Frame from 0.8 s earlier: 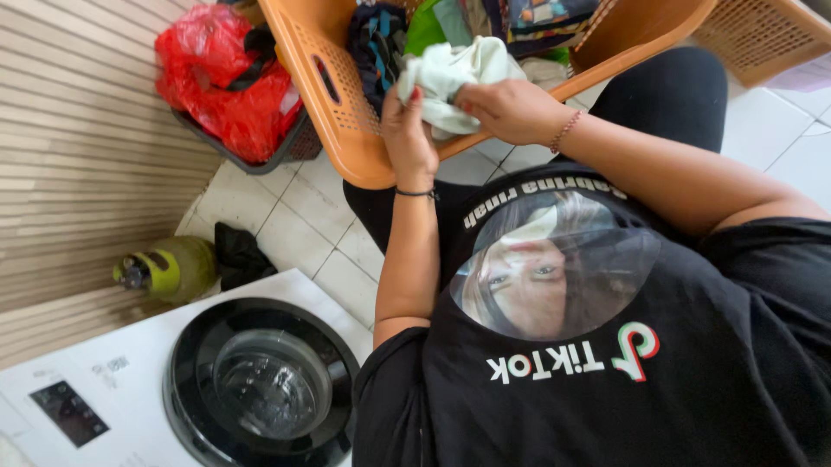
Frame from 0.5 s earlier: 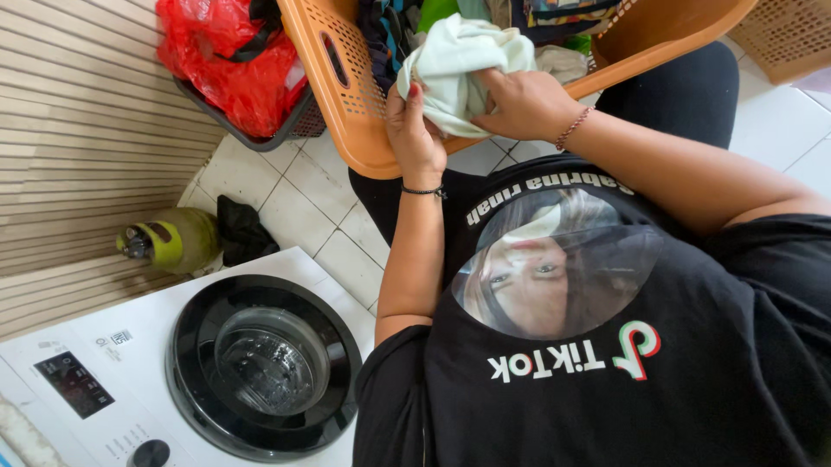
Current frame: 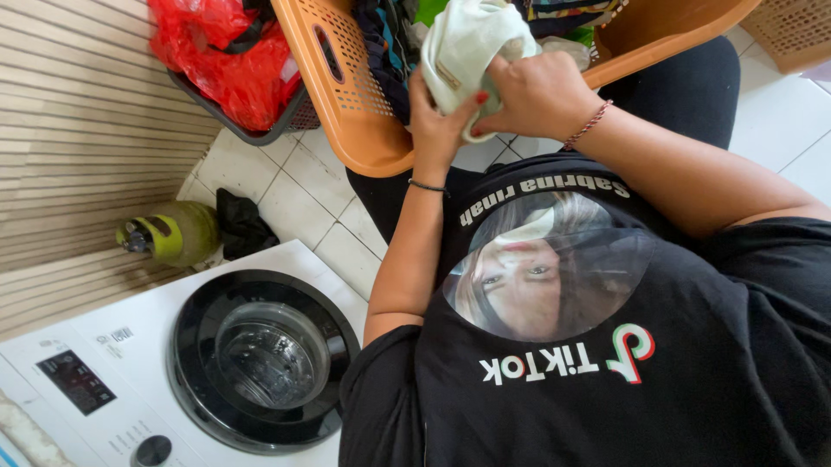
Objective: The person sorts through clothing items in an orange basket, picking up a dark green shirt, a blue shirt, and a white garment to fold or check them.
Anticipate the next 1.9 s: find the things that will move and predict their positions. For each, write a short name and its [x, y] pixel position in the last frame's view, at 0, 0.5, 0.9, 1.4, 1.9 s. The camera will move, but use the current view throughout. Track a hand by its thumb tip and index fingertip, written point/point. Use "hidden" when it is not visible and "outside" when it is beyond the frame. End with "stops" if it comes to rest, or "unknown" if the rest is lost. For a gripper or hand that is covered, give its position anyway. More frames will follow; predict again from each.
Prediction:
pale mint-white garment: [473, 54] [459, 72] [456, 72] [451, 47] [425, 35]
left hand: [467, 91]/[440, 66] [425, 82]/[421, 63] [426, 86]/[424, 70] [459, 89]/[438, 53] [439, 39]/[406, 26]
right hand: [479, 127]/[504, 77] [477, 98]/[474, 95] [473, 91]/[476, 87] [473, 95]/[465, 80] [470, 111]/[458, 102]

